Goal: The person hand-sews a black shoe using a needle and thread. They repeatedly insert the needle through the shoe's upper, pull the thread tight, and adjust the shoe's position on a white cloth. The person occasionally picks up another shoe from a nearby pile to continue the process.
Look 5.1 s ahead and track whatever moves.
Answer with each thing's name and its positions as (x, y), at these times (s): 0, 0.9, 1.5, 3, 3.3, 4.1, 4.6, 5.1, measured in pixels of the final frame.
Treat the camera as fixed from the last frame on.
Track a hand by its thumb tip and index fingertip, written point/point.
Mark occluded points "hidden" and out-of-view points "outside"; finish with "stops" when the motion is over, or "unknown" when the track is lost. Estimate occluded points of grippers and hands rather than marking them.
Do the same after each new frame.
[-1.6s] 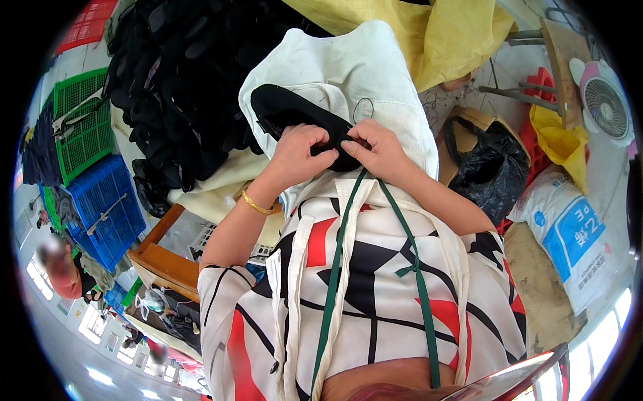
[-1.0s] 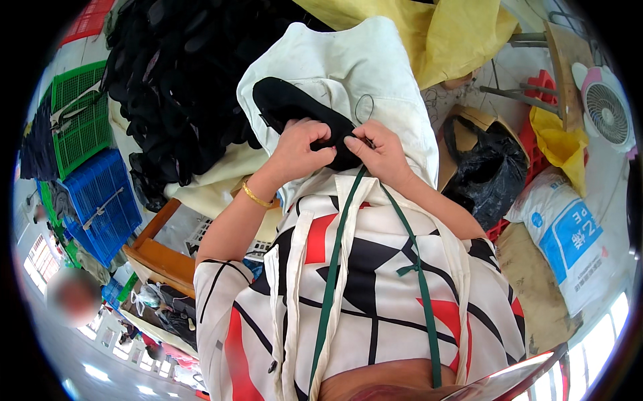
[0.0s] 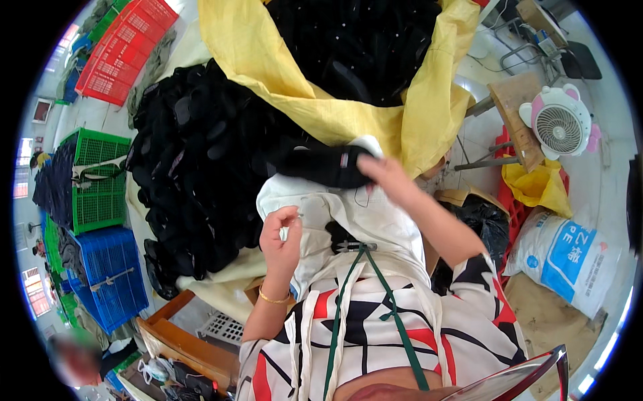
needle with black thread: (362, 196) (361, 191) (372, 198) (343, 223) (338, 232) (335, 241) (339, 244) (332, 238)
small black bow with bead: hidden hidden (323, 225) (318, 235) (321, 239) (320, 247) (331, 249) (326, 243)
left hand: (299, 221)/(298, 211) (329, 210)/(332, 213) (319, 222)/(314, 223) (321, 233)/(321, 225) (321, 238)/(322, 229) (327, 246)/(327, 238) (332, 251)/(334, 243) (330, 246)/(330, 237)
right hand: (361, 159)/(355, 167) (429, 159)/(425, 159) (431, 170)/(432, 163) (348, 220)/(345, 219) (347, 233)/(340, 230) (341, 240)/(339, 241) (340, 242)/(331, 231) (338, 253)/(332, 249)

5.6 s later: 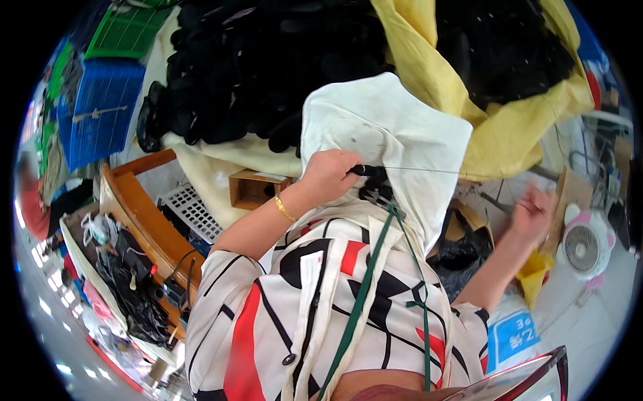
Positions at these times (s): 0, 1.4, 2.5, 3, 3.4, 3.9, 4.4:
black cloth shoe: hidden (291, 139) (354, 158) stops
needle with black thread: (452, 172) (432, 152) (418, 163) (387, 164) (378, 161) (376, 162) (376, 167)
small black bow with bead: (358, 169) (414, 162) (403, 170) hidden hidden hidden hidden
left hand: (356, 173)/(360, 167) (292, 121)/(288, 113) (362, 180)/(357, 159) (365, 154)/(363, 155) stops
right hand: (540, 196)/(542, 199) (423, 165)/(422, 162) (407, 171)/(402, 165) (384, 176)/(382, 171) (384, 170)/(380, 168) stops

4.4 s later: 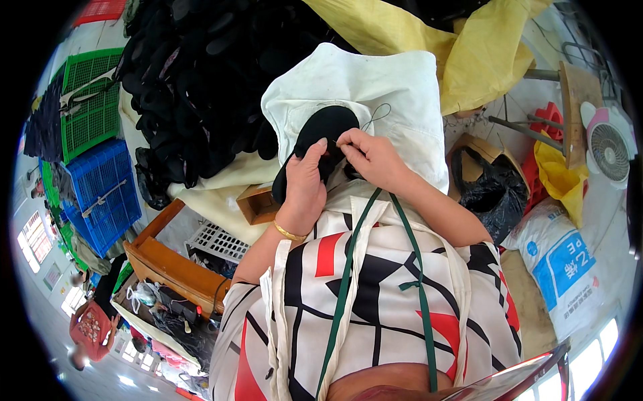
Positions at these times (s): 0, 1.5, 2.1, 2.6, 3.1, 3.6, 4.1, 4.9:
black cloth shoe: (316, 144) (362, 122) stops
needle with black thread: (339, 146) (516, 156) (371, 146) (357, 152) (367, 158) (374, 156) (377, 159) (392, 143)
small black bow with bead: hidden hidden (358, 154) (356, 159) (365, 160) (368, 155) (370, 156) (348, 167)
left hand: (322, 142)/(322, 140) (367, 163)/(363, 147) (354, 151)/(360, 151) (352, 151)/(360, 152) (361, 159)/(361, 154) (363, 156)/(362, 154) (364, 157)/(363, 153) (356, 160)/(355, 157)
right hand: (346, 149)/(344, 146) (546, 153)/(544, 158) (388, 158)/(383, 156) (375, 164)/(369, 160) (376, 164)/(375, 168) (373, 161)/(376, 165) (378, 162)/(375, 162) (410, 139)/(408, 125)

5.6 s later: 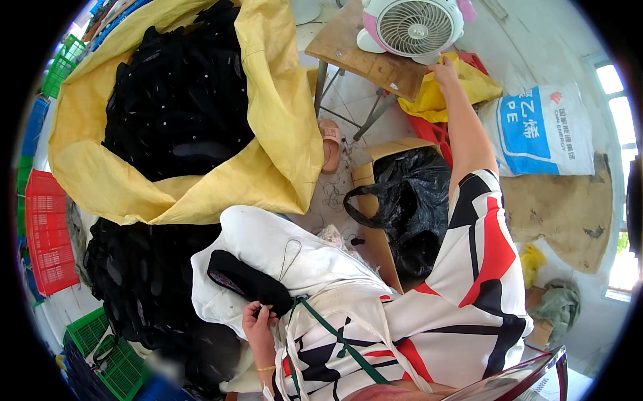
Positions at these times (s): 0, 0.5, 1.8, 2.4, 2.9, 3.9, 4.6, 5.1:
black cloth shoe: (249, 282) (250, 281) (248, 279) (243, 286) (246, 289) (254, 300) stops
needle with black thread: (288, 261) (288, 261) (288, 261) (278, 288) (296, 253) (321, 224) (296, 299) (296, 299)
small black bow with bead: (263, 311) (261, 310) (262, 306) (267, 312) (276, 315) (280, 327) stops
white and pink desk fan: (414, 25) (401, 25) (385, 23) stops
left hand: (263, 307)/(260, 304) (262, 304)/(258, 302) (268, 302)/(265, 299) (274, 307)/(269, 302) (281, 313)/(274, 311) (284, 327)/(279, 324) stops
right hand: (427, 63)/(439, 55) (419, 70)/(423, 64) (431, 67)/(430, 64) (268, 305)/(265, 301) (265, 248)/(270, 255) (311, 203)/(307, 201) (287, 314)/(284, 312) (284, 314)/(281, 311)

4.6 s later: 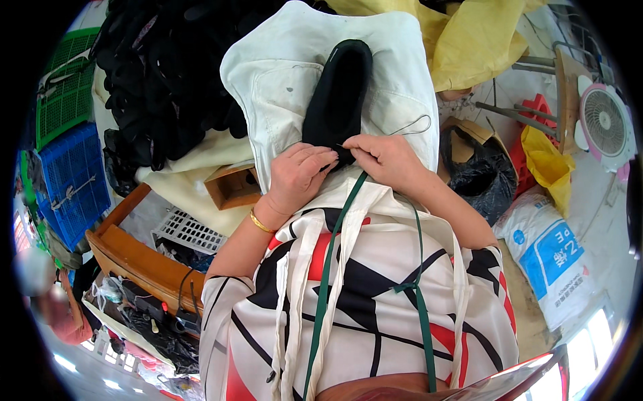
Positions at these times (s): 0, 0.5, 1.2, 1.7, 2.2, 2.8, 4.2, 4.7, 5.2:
black cloth shoe: (338, 100) (336, 101) (337, 99) (337, 102) (332, 108) (331, 113) (331, 104) (335, 114) (332, 115)
needle with black thread: (342, 146) (341, 147) (341, 146) hidden hidden hidden hidden (350, 99) (347, 105)
left hand: (332, 163)/(333, 156) (333, 162)/(332, 156) (333, 163)/(331, 158) (335, 160)/(336, 158) (334, 162)/(333, 159) (339, 144)/(334, 137) (336, 154)/(331, 148) (331, 160)/(332, 153) (327, 158)/(327, 151)
right hand: (356, 152)/(350, 146) (349, 148)/(346, 142) (351, 147)/(343, 143) (335, 138)/(337, 127) (336, 132)/(335, 129) (383, 66)/(382, 71) (347, 126)/(345, 120) (363, 107)/(350, 119) (368, 101)/(372, 121)

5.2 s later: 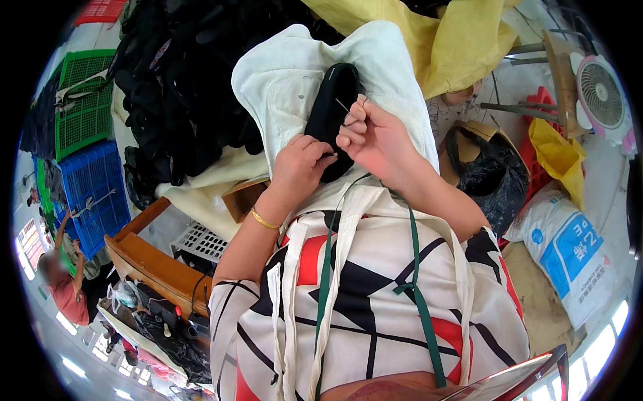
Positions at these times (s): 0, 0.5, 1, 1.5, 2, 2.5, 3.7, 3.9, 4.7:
needle with black thread: (345, 108) (415, 84) (339, 153) (337, 154) (329, 151) (324, 141) (337, 126) (333, 129) (324, 87)
left hand: (331, 159)/(329, 151) (330, 158)/(325, 150) (327, 161)/(324, 153) (326, 161)/(324, 153) (325, 165)/(328, 155) (318, 165)/(328, 155) (322, 161)/(327, 150) (321, 159)/(324, 149) (324, 157)/(316, 147)
right hand: (360, 99)/(364, 116) (423, 84)/(415, 79) (351, 158)/(347, 154) (352, 161)/(346, 156) (336, 151)/(341, 147) (328, 149)/(333, 148) (357, 142)/(349, 136) (353, 142)/(350, 136) (330, 74)/(342, 90)

